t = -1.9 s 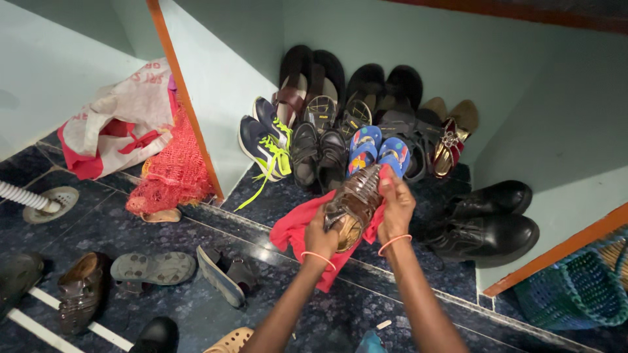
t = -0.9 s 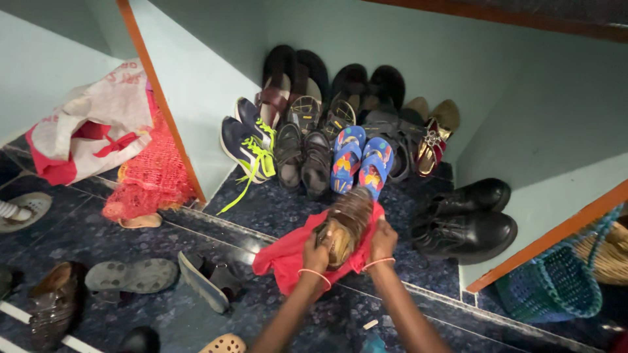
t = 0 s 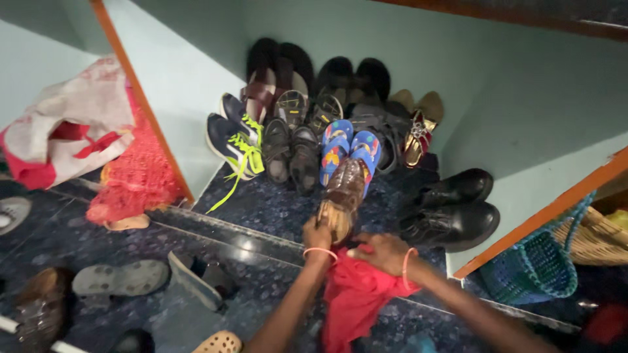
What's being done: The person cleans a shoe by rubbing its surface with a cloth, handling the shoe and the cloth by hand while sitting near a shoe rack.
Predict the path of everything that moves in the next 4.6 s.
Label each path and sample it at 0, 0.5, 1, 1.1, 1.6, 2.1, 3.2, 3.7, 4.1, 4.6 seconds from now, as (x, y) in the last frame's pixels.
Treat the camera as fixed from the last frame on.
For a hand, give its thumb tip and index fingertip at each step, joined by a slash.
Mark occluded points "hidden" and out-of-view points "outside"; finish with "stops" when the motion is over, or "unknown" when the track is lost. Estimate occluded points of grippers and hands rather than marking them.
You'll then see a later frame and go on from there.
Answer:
brown leather sandal: (342, 199) (314, 194) (326, 198) (335, 199) (338, 202) (275, 189) (200, 171) (200, 170) (198, 169) (198, 177)
red cloth: (355, 292) (392, 303) (336, 290) (340, 288) (332, 296) (300, 292) (235, 266) (231, 267) (234, 268) (241, 283)
left hand: (323, 214)/(323, 218) (306, 213)/(307, 214) (323, 225)/(319, 222) (329, 228)/(326, 223) (333, 234)/(322, 218) (269, 217)/(259, 206) (199, 200)/(187, 194) (196, 201)/(189, 196) (202, 207)/(192, 203) (203, 225)/(189, 214)
right hand: (347, 254)/(351, 239) (360, 270)/(369, 253) (334, 235)/(347, 227) (338, 236)/(350, 229) (344, 235)/(351, 227) (285, 221)/(293, 211) (220, 200)/(228, 186) (212, 206)/(225, 192) (213, 212)/(228, 199) (214, 223)/(221, 218)

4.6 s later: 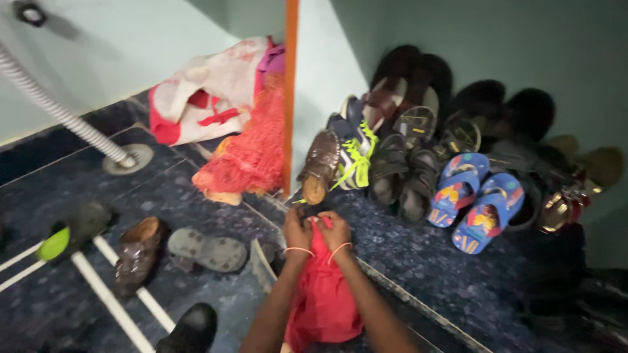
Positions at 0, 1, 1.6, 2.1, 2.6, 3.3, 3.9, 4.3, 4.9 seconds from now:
brown leather sandal: (138, 254) (138, 254) (148, 255) (152, 251) (169, 243) (232, 235) (285, 238) (348, 213) (388, 230)
red cloth: (324, 289) (304, 283) (269, 302) (263, 303) (255, 309) (274, 309) (301, 293) (326, 300) (353, 295)
left hand: (306, 218)/(298, 203) (189, 253)/(175, 243) (159, 281)/(122, 277) (151, 271)/(141, 274) (191, 260)/(177, 266) (234, 264)/(229, 265) (259, 225)/(255, 223) (334, 274)/(337, 263) (361, 239)/(371, 238)
right hand: (315, 218)/(321, 216) (227, 248)/(223, 232) (192, 295)/(179, 269) (183, 280)/(176, 254) (193, 254)/(191, 235) (239, 259)/(231, 228) (308, 247)/(310, 246) (354, 230)/(350, 227) (401, 252)/(396, 249)

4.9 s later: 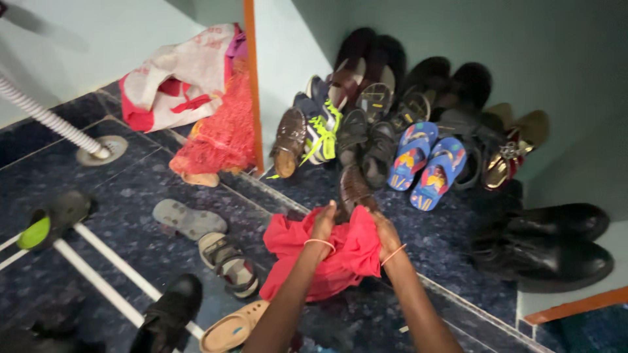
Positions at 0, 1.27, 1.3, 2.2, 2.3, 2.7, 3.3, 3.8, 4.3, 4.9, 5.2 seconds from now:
brown leather sandal: (355, 192) (342, 206) (342, 206) (347, 197) (347, 196) (353, 195) (354, 194) (352, 194) (356, 197) stops
red cloth: (329, 253) (364, 281) (365, 282) (358, 261) (357, 262) (355, 263) (354, 268) (353, 265) (354, 268) (348, 267) (345, 270)
left hand: (333, 203)/(342, 203) (342, 193)/(345, 203) (342, 193)/(346, 203) (350, 202)/(348, 193) (351, 202)/(348, 194) (353, 205)/(350, 196) (352, 202)/(350, 196) (352, 201)/(348, 195) (353, 197)/(351, 196) (355, 201)/(349, 198) (351, 195)/(347, 197)
right hand: (367, 211)/(363, 209) (365, 227)/(367, 211) (365, 228)/(366, 212) (363, 184)/(361, 179) (361, 187)/(358, 181) (367, 195)/(361, 186) (363, 198)/(359, 191) (363, 200)/(360, 191) (363, 231)/(361, 212) (359, 228)/(358, 218) (356, 244)/(355, 233)

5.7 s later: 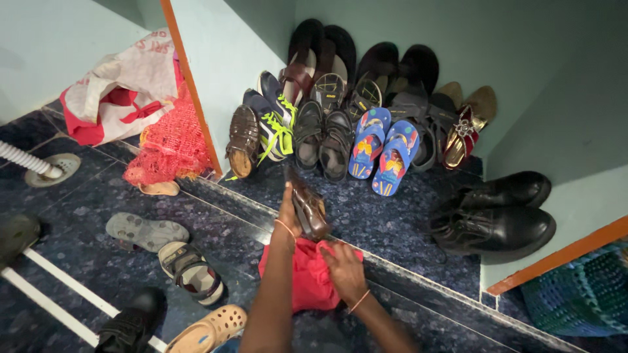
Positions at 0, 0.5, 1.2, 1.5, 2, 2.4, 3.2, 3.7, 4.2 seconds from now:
brown leather sandal: (306, 204) (308, 200) (312, 178) (312, 177) (311, 177) (310, 176) (296, 175) (302, 177) (308, 183)
red cloth: (311, 276) (316, 248) (314, 249) (313, 248) (314, 249) (315, 251) (308, 247) (312, 254) (311, 256)
left hand: (288, 182)/(309, 190) (297, 188)/(312, 194) (310, 192)/(308, 179) (310, 193)/(309, 181) (309, 194)/(309, 182) (311, 195)/(311, 183) (305, 194)/(310, 186) (300, 188)/(308, 183) (293, 191)/(313, 190)
right hand: (329, 262)/(321, 246) (342, 193)/(339, 185) (313, 188)/(324, 173) (313, 195)/(314, 173) (302, 185)/(318, 174) (302, 192)/(305, 182) (290, 192)/(302, 178) (301, 200)/(310, 186) (309, 218)/(309, 200)

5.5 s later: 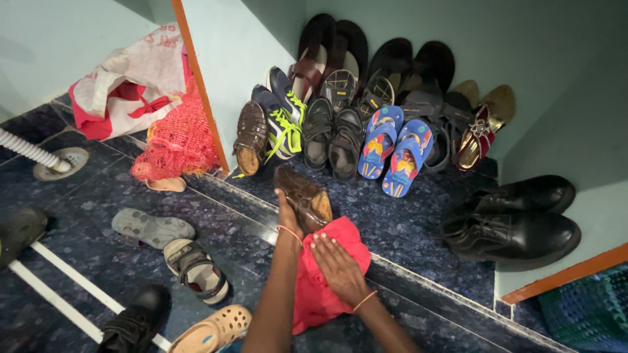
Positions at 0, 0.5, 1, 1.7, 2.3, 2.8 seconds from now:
brown leather sandal: (303, 197) (301, 188) (290, 198) (296, 196) (296, 191) (285, 185)
red cloth: (319, 277) (316, 269) (318, 263) (310, 267) (306, 266) (300, 260)
left hand: (277, 190)/(301, 186) (280, 185)/(302, 183) (266, 198)/(287, 188) (275, 194)/(292, 188) (279, 190)/(300, 189) (265, 192)/(292, 188)
right hand: (324, 266)/(313, 243) (312, 241)/(305, 218) (312, 253)/(312, 226) (306, 227)/(324, 209) (300, 240)/(304, 209) (288, 221)/(294, 197)

